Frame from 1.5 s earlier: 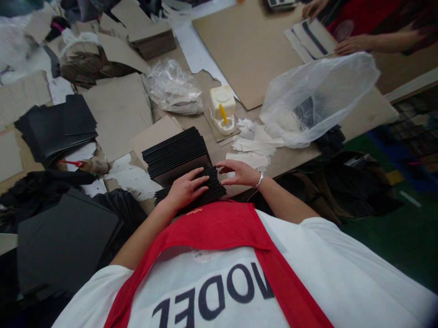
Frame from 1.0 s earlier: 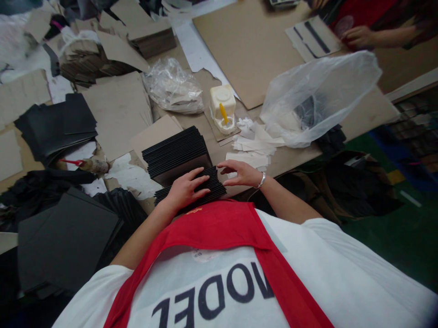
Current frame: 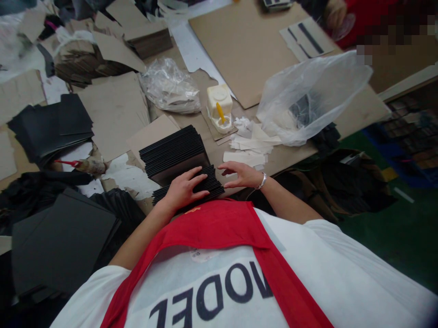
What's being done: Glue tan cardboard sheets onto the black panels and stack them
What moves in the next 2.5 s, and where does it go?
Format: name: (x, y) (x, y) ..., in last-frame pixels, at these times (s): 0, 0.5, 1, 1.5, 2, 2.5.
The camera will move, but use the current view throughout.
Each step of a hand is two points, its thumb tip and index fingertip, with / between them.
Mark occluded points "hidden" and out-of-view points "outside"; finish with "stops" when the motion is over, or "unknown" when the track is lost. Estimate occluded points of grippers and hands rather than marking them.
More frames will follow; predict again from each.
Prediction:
right hand: (225, 188)/(217, 169) (223, 186)/(219, 172) (225, 186)/(228, 185) (223, 196)/(224, 196) (222, 195)/(212, 199) (258, 56)/(260, 66)

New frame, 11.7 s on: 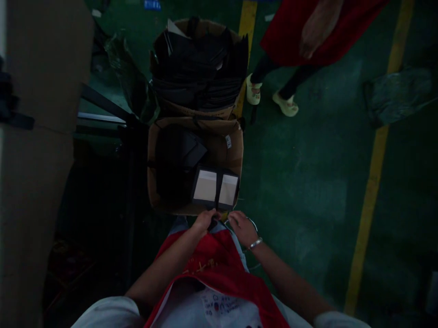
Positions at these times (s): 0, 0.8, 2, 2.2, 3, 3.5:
black fabric strap: (218, 191) (213, 194) (204, 193) (204, 192) (209, 189) (210, 189)
right hand: (224, 221)/(222, 223) (216, 223)/(217, 225) (196, 193)/(205, 193) (196, 193)/(203, 194) (204, 194)/(212, 195) (208, 184)/(219, 187)

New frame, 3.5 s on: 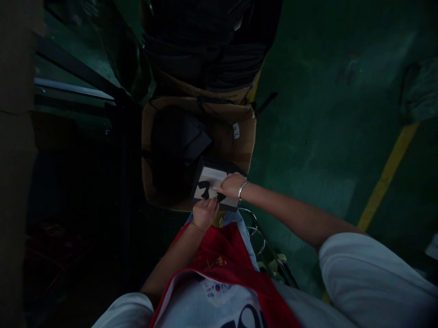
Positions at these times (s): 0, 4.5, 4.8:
left hand: (217, 202)/(216, 199) (216, 200)/(212, 211) (215, 203)/(211, 209)

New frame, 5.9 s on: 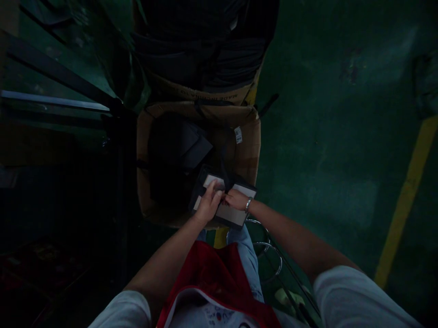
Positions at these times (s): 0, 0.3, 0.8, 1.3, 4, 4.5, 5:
black fabric strap: (224, 194) (223, 195) (221, 193) (225, 189) (220, 202) (221, 202) (219, 205)
left hand: (220, 191)/(218, 180) (223, 200)/(224, 200) (222, 199)/(220, 204) (223, 200)/(222, 206) (221, 223)/(223, 240) (234, 220)/(233, 228) (230, 228)/(229, 234)
right hand: (216, 194)/(222, 206) (216, 194)/(226, 207) (224, 201)/(217, 197) (226, 202)/(223, 199) (230, 241)/(232, 250) (225, 226)/(232, 236) (214, 214)/(214, 222)

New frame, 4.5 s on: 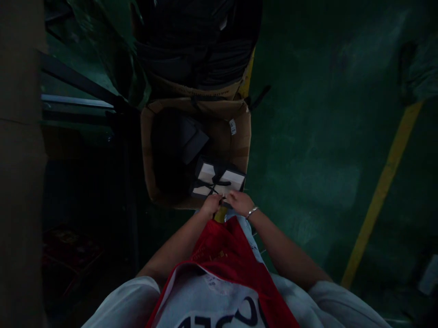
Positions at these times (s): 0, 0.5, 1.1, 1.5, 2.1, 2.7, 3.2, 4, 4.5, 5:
left hand: (227, 196)/(226, 203) (223, 202)/(222, 207) (212, 194)/(214, 188) (215, 191)/(213, 191) (213, 191)/(214, 190) (209, 185)/(207, 184) (212, 192)/(214, 189) (207, 183)/(210, 179) (207, 184)/(206, 181) (209, 188)/(213, 179)
right hand: (219, 201)/(225, 208) (211, 192)/(210, 198) (220, 198)/(218, 203) (218, 197)/(221, 203) (220, 190)/(222, 192) (219, 192)/(218, 197) (213, 189)/(214, 193) (213, 183)/(210, 184) (211, 192)/(209, 191) (211, 181)/(215, 191)

